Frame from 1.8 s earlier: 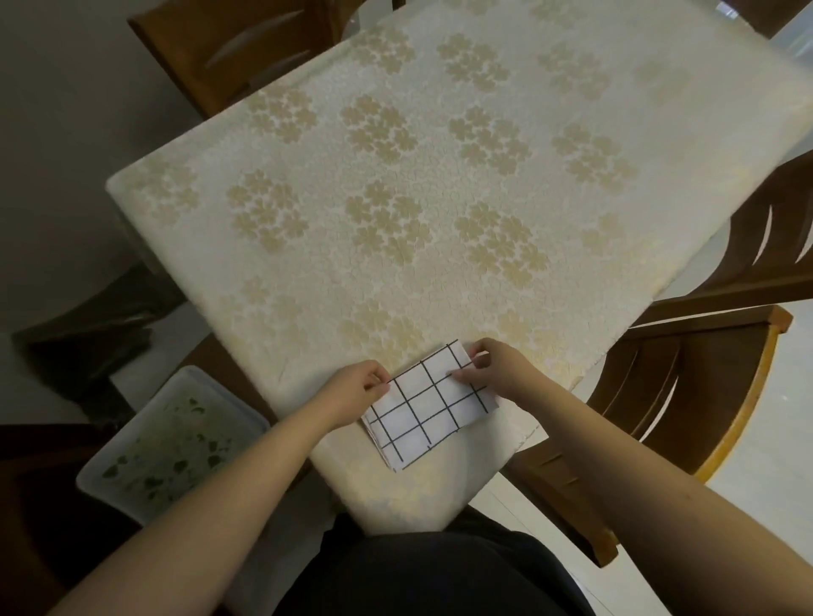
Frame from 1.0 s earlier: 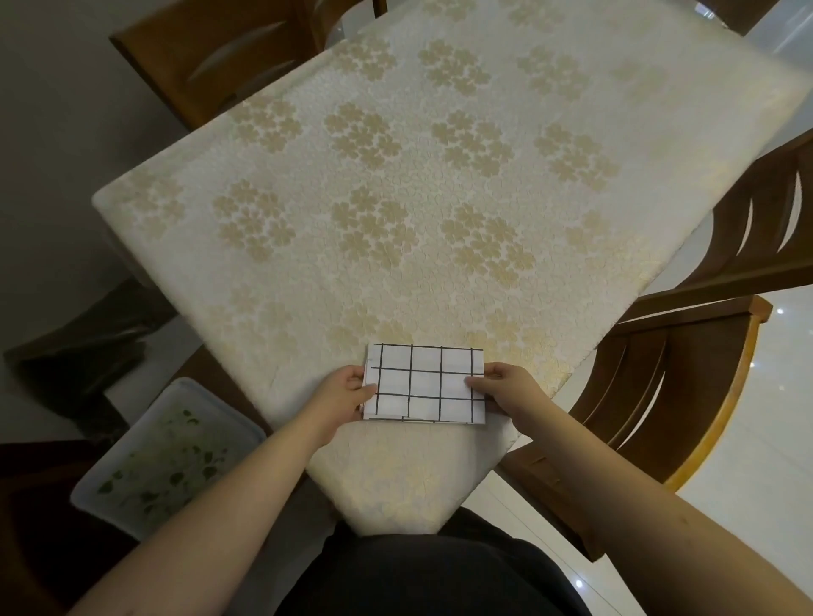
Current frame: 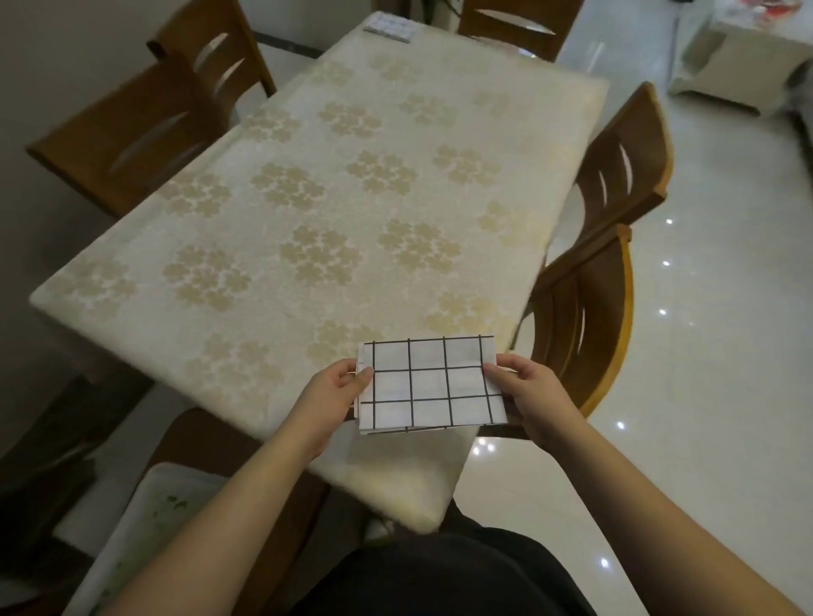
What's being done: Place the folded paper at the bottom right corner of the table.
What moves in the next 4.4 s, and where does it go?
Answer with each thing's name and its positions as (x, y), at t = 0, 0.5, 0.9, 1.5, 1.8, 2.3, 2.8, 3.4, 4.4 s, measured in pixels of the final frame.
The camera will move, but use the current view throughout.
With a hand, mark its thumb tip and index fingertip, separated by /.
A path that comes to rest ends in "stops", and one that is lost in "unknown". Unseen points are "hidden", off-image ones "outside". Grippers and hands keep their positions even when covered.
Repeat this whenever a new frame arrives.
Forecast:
folded white paper with black grid: (429, 384) (554, 430) (767, 503) outside outside outside outside (796, 90) (762, 12)
left hand: (371, 372)/(377, 366) (492, 390)/(496, 397) (726, 443)/(695, 451) outside (776, 323)/(767, 328) (781, 228)/(776, 235) outside/(812, 164) (765, 76)/(763, 82) (738, 2)/(734, 9)
right hand: (485, 363)/(477, 363) (630, 441)/(613, 449) outside outside outside outside outside outside (788, 8)/(787, 9)

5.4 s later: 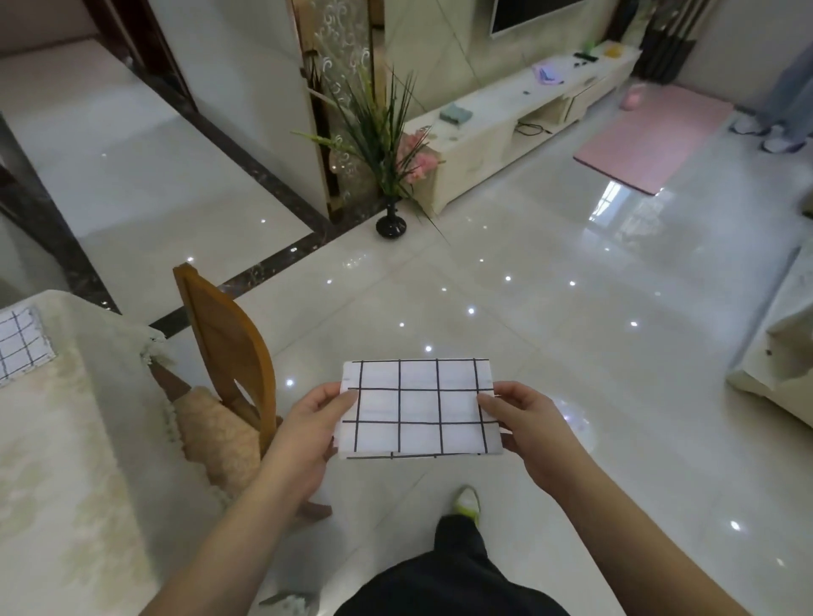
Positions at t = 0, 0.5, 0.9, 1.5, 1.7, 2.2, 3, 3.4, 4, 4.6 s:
folded white paper with black grid: (419, 408) (399, 284) (328, 248) (226, 178) (198, 168) (129, 168) (23, 290) (15, 339) (19, 347) (21, 356)
left hand: (354, 394)/(359, 390) (349, 275)/(353, 275) (279, 245)/(286, 246) (179, 177)/(183, 179) (156, 170)/(158, 173) (94, 180)/(98, 186) (3, 321)/(14, 325) outside/(9, 374) (6, 378)/(12, 385) (11, 345)/outside
right hand: (482, 397)/(476, 394) (444, 261)/(441, 262) (360, 217)/(360, 221) (253, 148)/(249, 152) (220, 138)/(217, 141) (138, 134)/(135, 138) (3, 251)/(4, 257) outside outside (2, 343)/outside

